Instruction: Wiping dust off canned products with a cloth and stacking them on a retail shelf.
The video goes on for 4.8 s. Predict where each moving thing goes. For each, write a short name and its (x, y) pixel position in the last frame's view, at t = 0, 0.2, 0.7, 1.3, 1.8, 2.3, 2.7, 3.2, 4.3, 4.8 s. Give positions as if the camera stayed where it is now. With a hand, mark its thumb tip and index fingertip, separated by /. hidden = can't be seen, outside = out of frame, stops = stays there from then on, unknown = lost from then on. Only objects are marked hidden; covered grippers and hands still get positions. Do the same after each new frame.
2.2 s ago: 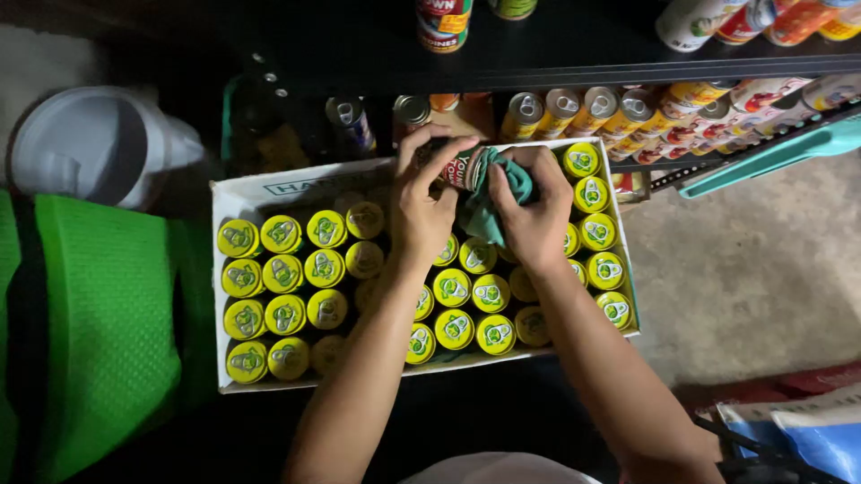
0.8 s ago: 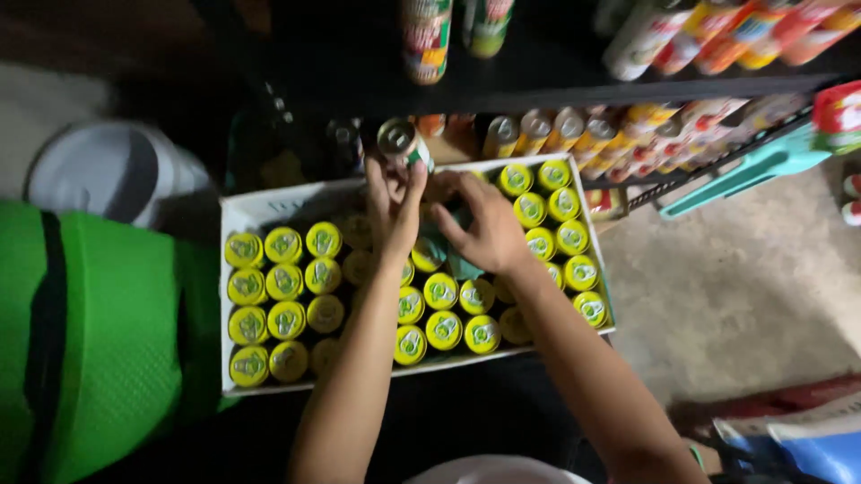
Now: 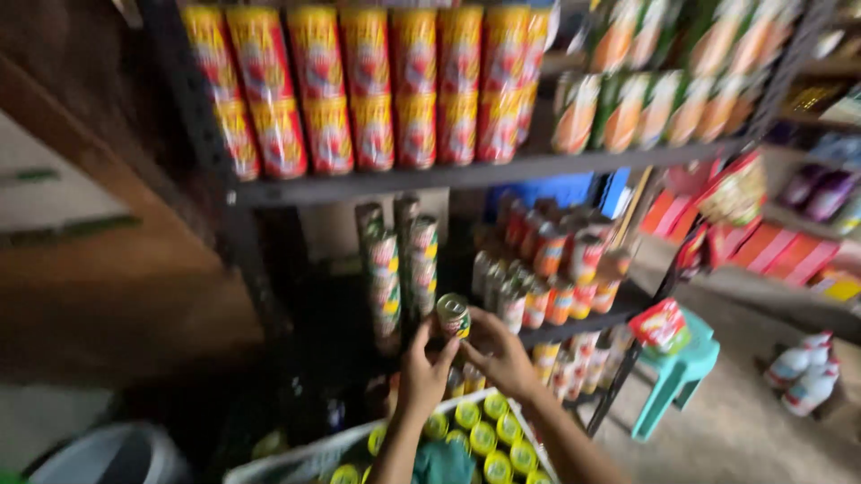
teal cloth: (441, 463) (441, 463) (441, 463) (441, 463) (405, 453) stops
green Young's Town sardine can: (453, 317) (459, 300) (455, 303) (449, 312) stops
green Young's Town sardine can: hidden hidden hidden hidden hidden hidden hidden hidden (323, 441) (308, 413)
left hand: (456, 344)/(441, 315) (450, 332)/(440, 300) (452, 327)/(442, 303) (429, 371)/(430, 340) (339, 447)/(334, 462) (343, 451)/(338, 465) (348, 445)/(332, 471) (336, 456)/(327, 462) (330, 440)/(329, 424) (290, 413)/(282, 395)
right hand: (462, 348)/(462, 311) (461, 327)/(463, 299) (465, 330)/(469, 303) (463, 357)/(467, 337) (395, 463)/(401, 432) (396, 458)/(402, 428) (400, 459)/(402, 428) (401, 457)/(412, 434) stops

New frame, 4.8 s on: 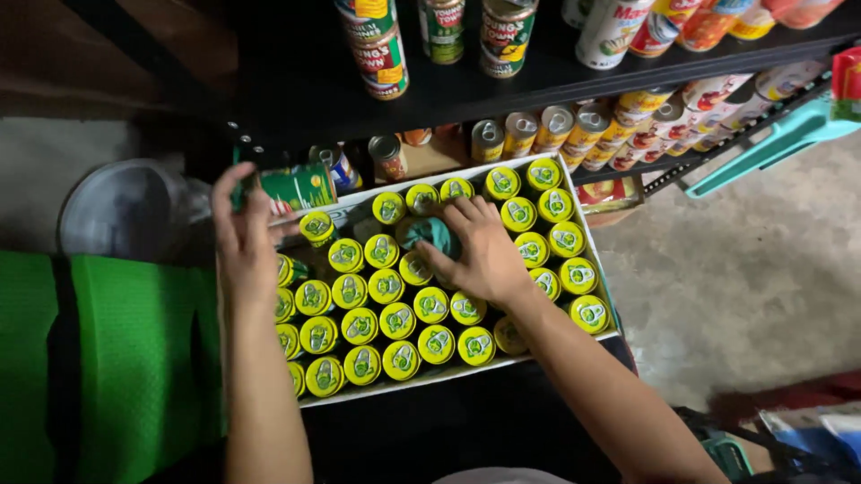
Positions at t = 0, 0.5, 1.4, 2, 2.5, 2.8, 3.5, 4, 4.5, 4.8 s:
teal cloth: (430, 237) (493, 193) (463, 201) (454, 210) (471, 213) (445, 241) (490, 207) (490, 204) (494, 207) (453, 241)
green Young's Town sardine can: (289, 190) (440, 202) (443, 218) (439, 212) (446, 214) (446, 204) (453, 217) (456, 217) (458, 221) (450, 203)
left hand: (259, 192)/(248, 164) (417, 173)/(447, 176) (432, 189)/(457, 195) (428, 184)/(452, 198) (431, 181)/(462, 186) (427, 184)/(455, 194) (438, 190)/(464, 189) (440, 184)/(469, 185) (441, 193)/(466, 189) (426, 186)/(455, 190)
right hand: (419, 248)/(436, 223) (513, 181)/(529, 176) (470, 197)/(476, 175) (449, 228)/(461, 208) (472, 203)/(481, 192) (440, 240)/(449, 225) (492, 190)/(499, 186) (494, 190)/(495, 187) (494, 191)/(500, 188) (444, 235)/(457, 224)

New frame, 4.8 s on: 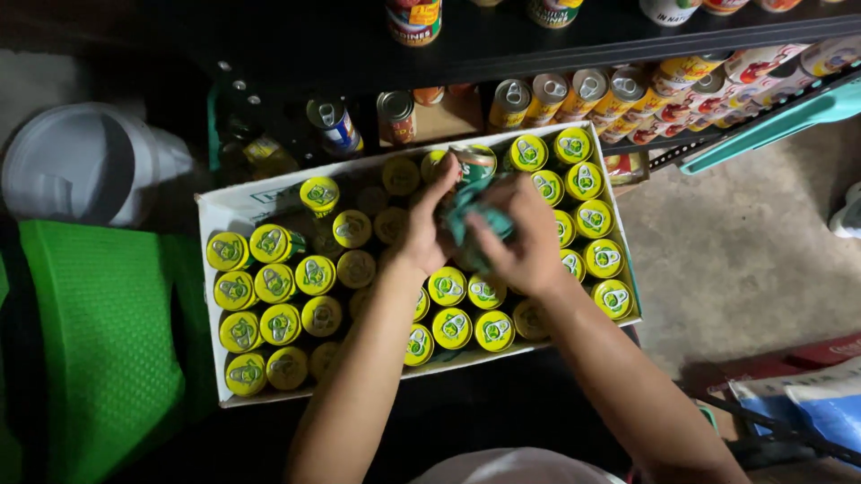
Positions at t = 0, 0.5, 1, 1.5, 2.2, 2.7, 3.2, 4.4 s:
teal cloth: (476, 226) (493, 212) (484, 201) (498, 200) (498, 191) (500, 193) (503, 197) (492, 223)
green Young's Town sardine can: (470, 180) (462, 190) (437, 152) (447, 153) (423, 147) (448, 173) stops
left hand: (447, 159)/(473, 165) (446, 148)/(481, 163) (406, 145)/(451, 128) (444, 160)/(460, 127) (467, 161)/(405, 110) (454, 179)/(477, 142) (456, 175)/(478, 141) (470, 173)/(475, 151)
right hand: (466, 218)/(481, 206) (484, 195)/(494, 181) (474, 198)/(482, 187) (484, 190)/(492, 178) (489, 179)/(499, 169) (492, 181)/(496, 169) (486, 183)/(489, 174) (473, 207)/(474, 196)

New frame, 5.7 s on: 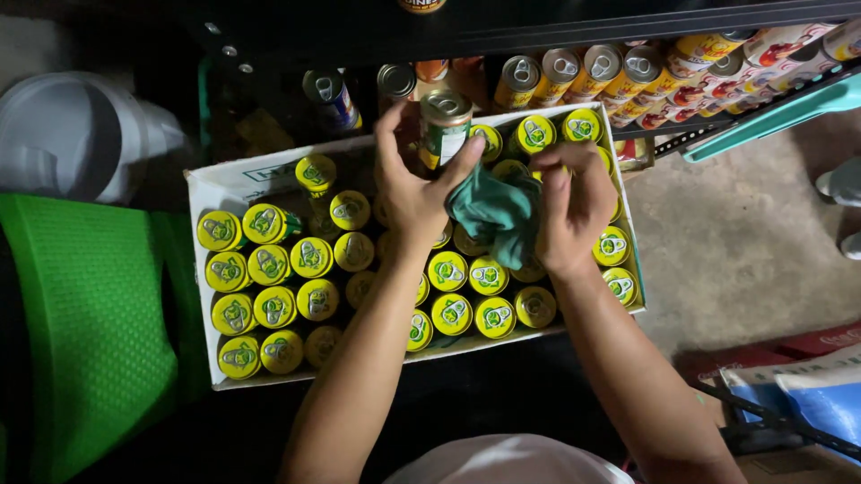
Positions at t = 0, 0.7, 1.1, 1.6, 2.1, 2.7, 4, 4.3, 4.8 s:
teal cloth: (495, 215) (500, 231) (500, 231) (500, 231) (500, 231) (500, 231) (500, 231) (500, 231) (441, 239)
green Young's Town sardine can: (444, 129) (468, 147) (526, 136) (527, 132) (562, 91) outside outside outside outside
yellow-lidded can: (315, 172) (315, 172) (315, 172) (315, 172) (315, 172) (315, 172) (315, 172) (315, 172) (300, 186)
left hand: (490, 146)/(413, 98) (510, 163)/(458, 118) (514, 175)/(510, 122) (504, 175)/(494, 129) (520, 140)/(534, 79) (618, 42)/outside (606, 83)/outside (595, 108)/outside (311, 167)/(326, 162)
right hand: (555, 171)/(536, 157) (500, 174)/(503, 143) (524, 148)/(543, 118) (533, 152)/(547, 114) (539, 131)/(586, 70) outside outside (648, 34)/outside (423, 232)/(445, 224)

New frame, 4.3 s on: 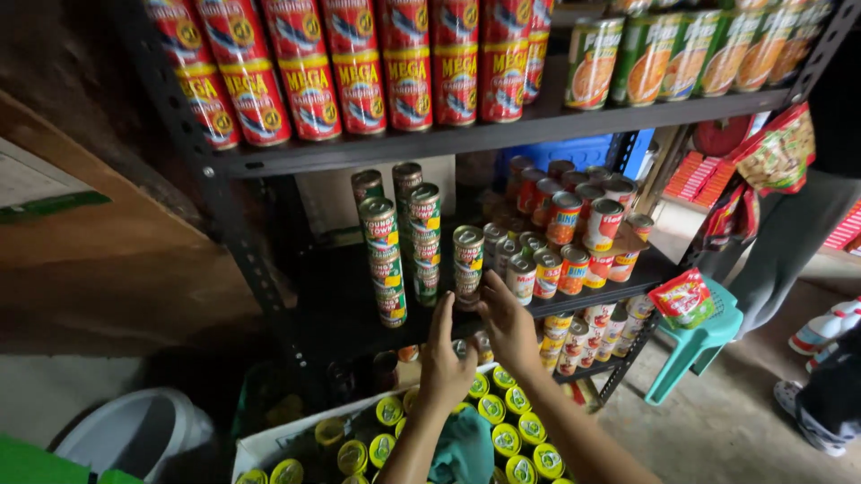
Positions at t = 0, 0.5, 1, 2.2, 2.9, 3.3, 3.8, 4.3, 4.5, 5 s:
teal cloth: (461, 446) (422, 460) (417, 457) (419, 457) (415, 457) (461, 424) (442, 428) (446, 438) (462, 428) (468, 428)
green Young's Town sardine can: hidden hidden hidden hidden (345, 418) (429, 412) (434, 404) (430, 407) (439, 412) (438, 419)
yellow-lidded can: (330, 432) (319, 442) (308, 454) hidden hidden (317, 460) stops
left hand: (471, 344)/(450, 296) (328, 420)/(337, 416) (327, 458)/(322, 442) (366, 442)/(354, 445) (332, 440)/(333, 418) (408, 396)/(409, 379) (420, 383)/(438, 385) (411, 384)/(440, 387) (421, 389)/(448, 398) (424, 397)/(444, 397)
right hand: (481, 311)/(490, 275) (402, 445)/(418, 439) (408, 434)/(410, 434) (413, 435)/(414, 437) (401, 472)/(404, 437) (443, 392)/(456, 388) (425, 442)/(432, 429) (429, 441)/(433, 428) (445, 419)/(449, 407) (450, 396)/(455, 391)

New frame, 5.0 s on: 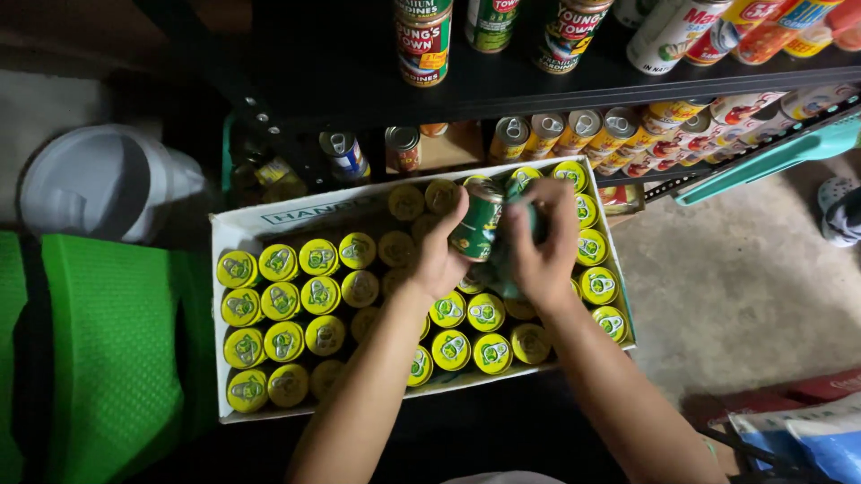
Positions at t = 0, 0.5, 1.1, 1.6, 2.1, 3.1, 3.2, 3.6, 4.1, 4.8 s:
teal cloth: (514, 242) (522, 239) (508, 234) (513, 249) (497, 242) (491, 255) (488, 261) (504, 240) stops
green Young's Town sardine can: (476, 222) (484, 226) (480, 219) (483, 224) (482, 216) (472, 210) (470, 212) (458, 195) (463, 190) (458, 182)
left hand: (465, 193)/(487, 196) (470, 190)/(499, 195) (470, 183)/(498, 193) (468, 187)/(493, 191) (466, 186)/(494, 194) (455, 188)/(481, 186) (454, 184)/(485, 187) (417, 172)/(469, 170) (457, 184)/(473, 176) (466, 182)/(464, 176)
right hand: (514, 208)/(520, 201) (516, 212)/(528, 215) (494, 222)/(508, 225) (501, 226)/(508, 227) (477, 243)/(500, 249) (464, 252)/(482, 253) (456, 252)/(471, 251) (514, 208)/(516, 201) (508, 200)/(517, 196) (489, 209)/(497, 204)

